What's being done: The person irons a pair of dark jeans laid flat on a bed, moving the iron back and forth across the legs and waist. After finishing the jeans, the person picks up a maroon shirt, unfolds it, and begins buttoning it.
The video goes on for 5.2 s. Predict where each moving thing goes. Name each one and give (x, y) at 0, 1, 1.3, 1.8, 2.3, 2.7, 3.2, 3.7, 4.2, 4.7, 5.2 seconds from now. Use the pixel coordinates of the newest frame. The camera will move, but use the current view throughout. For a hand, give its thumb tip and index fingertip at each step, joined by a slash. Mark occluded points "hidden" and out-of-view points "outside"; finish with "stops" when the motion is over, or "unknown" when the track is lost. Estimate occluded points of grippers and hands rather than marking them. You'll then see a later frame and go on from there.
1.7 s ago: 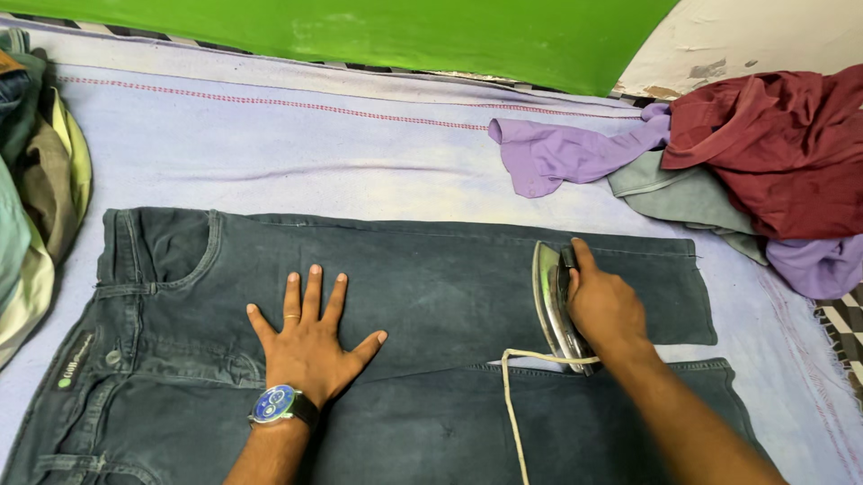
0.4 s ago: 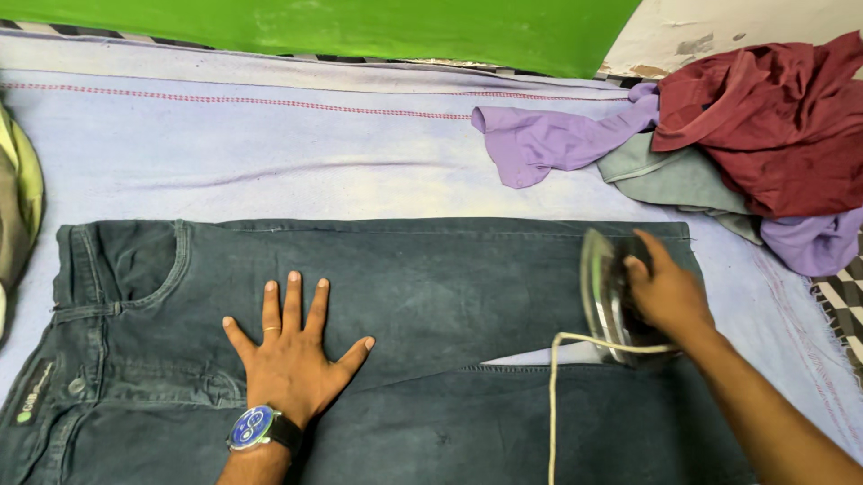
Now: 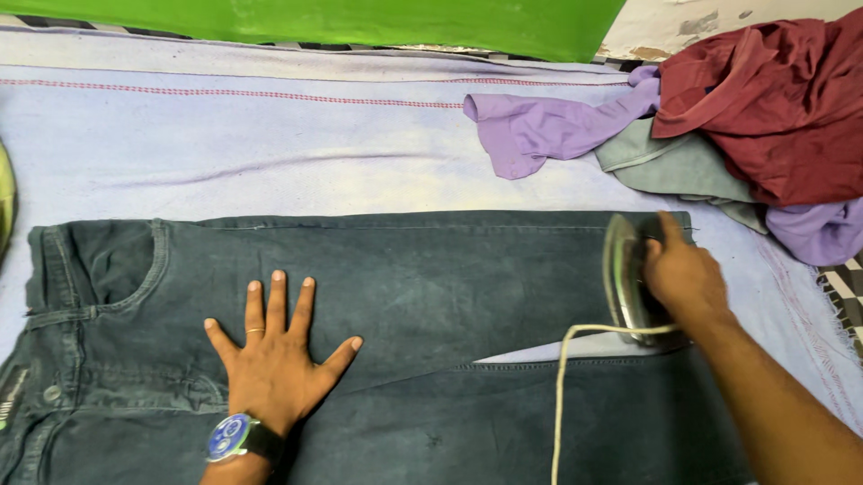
clothes iron with white cord: (636, 286) (726, 298) (725, 324) (604, 394) (447, 484) (524, 473) outside (539, 476) (564, 479) (545, 473) (637, 474)
left hand: (356, 341)/(307, 275) (351, 338)/(302, 271) (344, 341)/(294, 273) (343, 349)/(296, 290) (391, 464)/(404, 413) (430, 469)/(428, 409) (495, 459)/(489, 394) (490, 460)/(477, 395) (477, 382)/(479, 374) (488, 387)/(493, 377) (519, 438)/(510, 386)
right hand: (649, 244)/(665, 214) (750, 265)/(766, 234) (744, 298)/(756, 258) outside/(594, 451) (452, 478)/(460, 397) (543, 449)/(556, 384) outside/(598, 440) (569, 457)/(576, 404) (587, 449)/(596, 398) (576, 449)/(579, 390) (667, 441)/(680, 395)

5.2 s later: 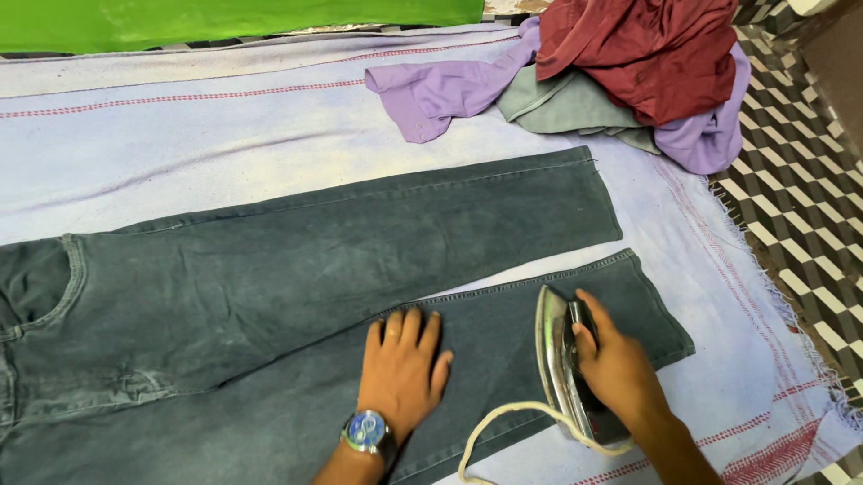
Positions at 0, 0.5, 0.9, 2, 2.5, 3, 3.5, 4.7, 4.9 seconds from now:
clothes iron with white cord: (569, 370) (598, 340) (624, 351) (660, 400) (677, 386) (698, 369) hidden hidden hidden
dark teal jeans: (307, 337) (307, 337) (307, 337) (307, 337) (307, 337) (307, 337) (307, 337) (267, 349) (259, 360)
left hand: (448, 356)/(434, 315) (454, 376)/(435, 317) (451, 375)/(433, 315) (442, 388)/(420, 326) (415, 428)/(398, 365) outside/(167, 460) outside outside outside
right hand: (578, 331)/(585, 292) (607, 302)/(615, 268) (634, 303)/(646, 276) (678, 371)/(693, 342) unknown

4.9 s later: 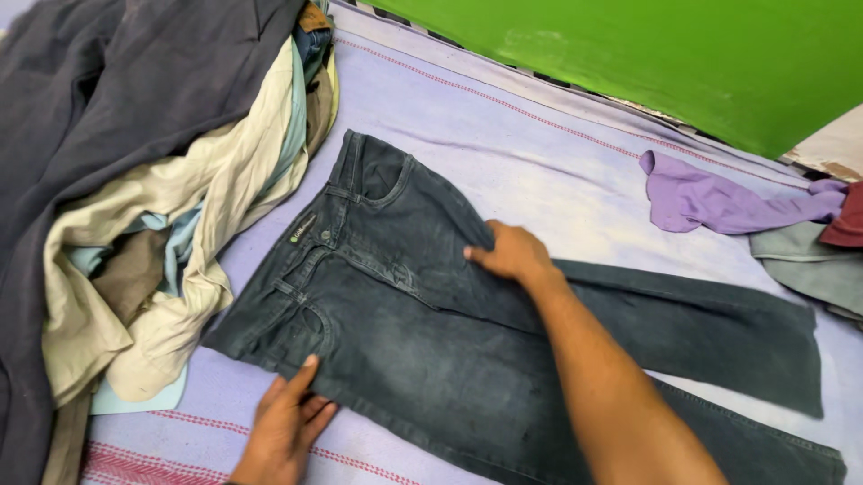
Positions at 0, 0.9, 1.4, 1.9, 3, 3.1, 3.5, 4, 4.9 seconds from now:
dark teal jeans: (465, 323) (358, 284) (365, 345) (104, 269) (118, 181) (91, 86) (199, 191) (147, 219) (107, 232)
left hand: (316, 366)/(311, 367) (71, 219)/(132, 166) (127, 403)/(106, 296) outside outside outside (70, 212)/(22, 199) (17, 324)/(33, 311) outside
right hand: (469, 253)/(491, 225) (544, 170)/(468, 137) (526, 214)/(454, 200) (255, 72)/(182, 45) outside outside (281, 221)/(294, 235) (194, 274)/(193, 296) outside/(25, 404)

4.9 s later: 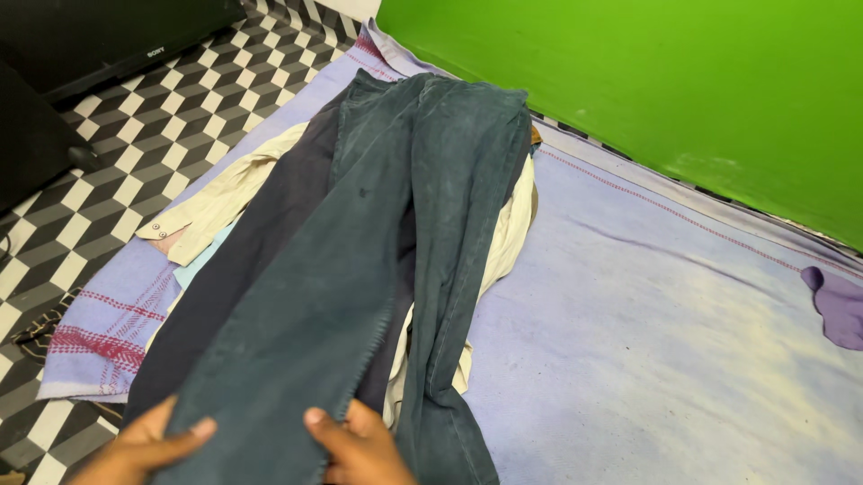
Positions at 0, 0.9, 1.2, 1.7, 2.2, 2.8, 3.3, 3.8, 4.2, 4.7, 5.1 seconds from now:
dark teal jeans: (371, 263) (348, 249) (360, 256) (346, 259) (340, 255) (361, 229) stops
left hand: (218, 426)/(227, 387) (282, 425)/(277, 418) (402, 425)/(375, 402) (258, 422)/(251, 399) (346, 401)/(315, 346) (392, 414)/(363, 352) (410, 411)/(350, 364) (642, 475)/(636, 397) outside/(838, 443) outside outside/(836, 433)
right hand: (308, 416)/(310, 387) (429, 404)/(446, 385) (428, 421)/(437, 403) (364, 477)/(349, 448) outside outside/(445, 474) outside/(637, 471) outside outside outside outside

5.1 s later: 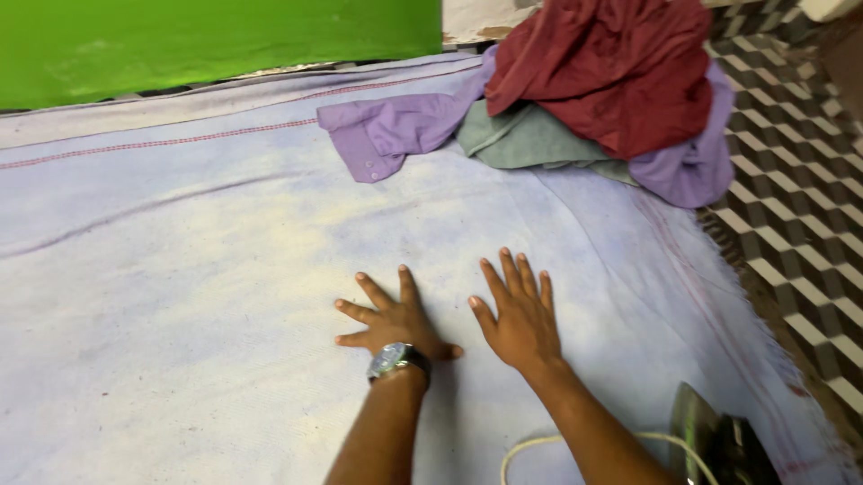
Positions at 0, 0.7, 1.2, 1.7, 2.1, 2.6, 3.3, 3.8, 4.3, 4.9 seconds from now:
maroon shirt: (607, 74) (614, 58) (537, 133) (360, 331) (312, 412) outside (266, 476) outside (89, 479) (209, 431)
lavender button-up shirt: (398, 129) (398, 129) (398, 129) (398, 129) (398, 129) (398, 129) (398, 129) (398, 129) (398, 129) (570, 144)
left hand: (465, 357)/(400, 268) (474, 351)/(399, 261) (469, 342)/(397, 265) (239, 403)/(268, 391) outside/(238, 445) outside outside outside outside/(64, 482) (185, 479)/(182, 427)
right hand: (472, 300)/(485, 259) (565, 132)/(583, 110) (484, 244)/(490, 252) (259, 443)/(241, 415) outside (231, 481)/(234, 437) (353, 409)/(342, 379) outside (379, 320)/(393, 276) (476, 256)/(509, 211)

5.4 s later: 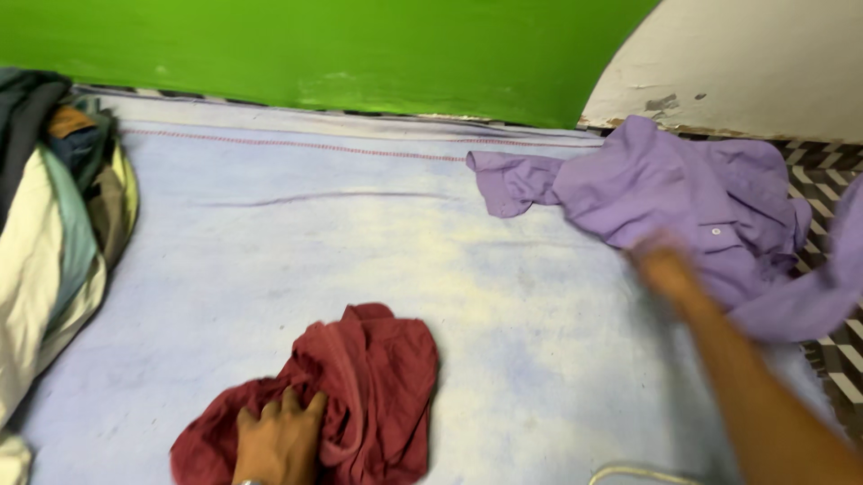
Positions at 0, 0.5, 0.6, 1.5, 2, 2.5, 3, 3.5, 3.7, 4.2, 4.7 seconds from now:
maroon shirt: (344, 401) (335, 419) (330, 423) (370, 347) (288, 273) (294, 285) (352, 343) (365, 338) (385, 358) (427, 339) (471, 311)
lavender button-up shirt: (688, 216) (705, 283) stops
left hand: (309, 447)/(314, 392) (310, 396)/(301, 384) (297, 368)/(294, 370) (274, 321)/(327, 332) (12, 238)/(73, 189) (11, 212)/(41, 200) (125, 330)/(156, 323) (164, 303)/(187, 280) (330, 376)/(327, 290) (348, 381)/(306, 283) (331, 395)/(348, 372)
right hand: (637, 256)/(674, 227) (386, 390)/(411, 353) (370, 404)/(381, 370) (376, 482)/(375, 391) (444, 286)/(440, 275) (435, 269)/(436, 265) (489, 392)/(479, 378) (530, 341)/(543, 251) (422, 395)/(430, 290) (481, 297)/(430, 283) (536, 293)/(497, 222)

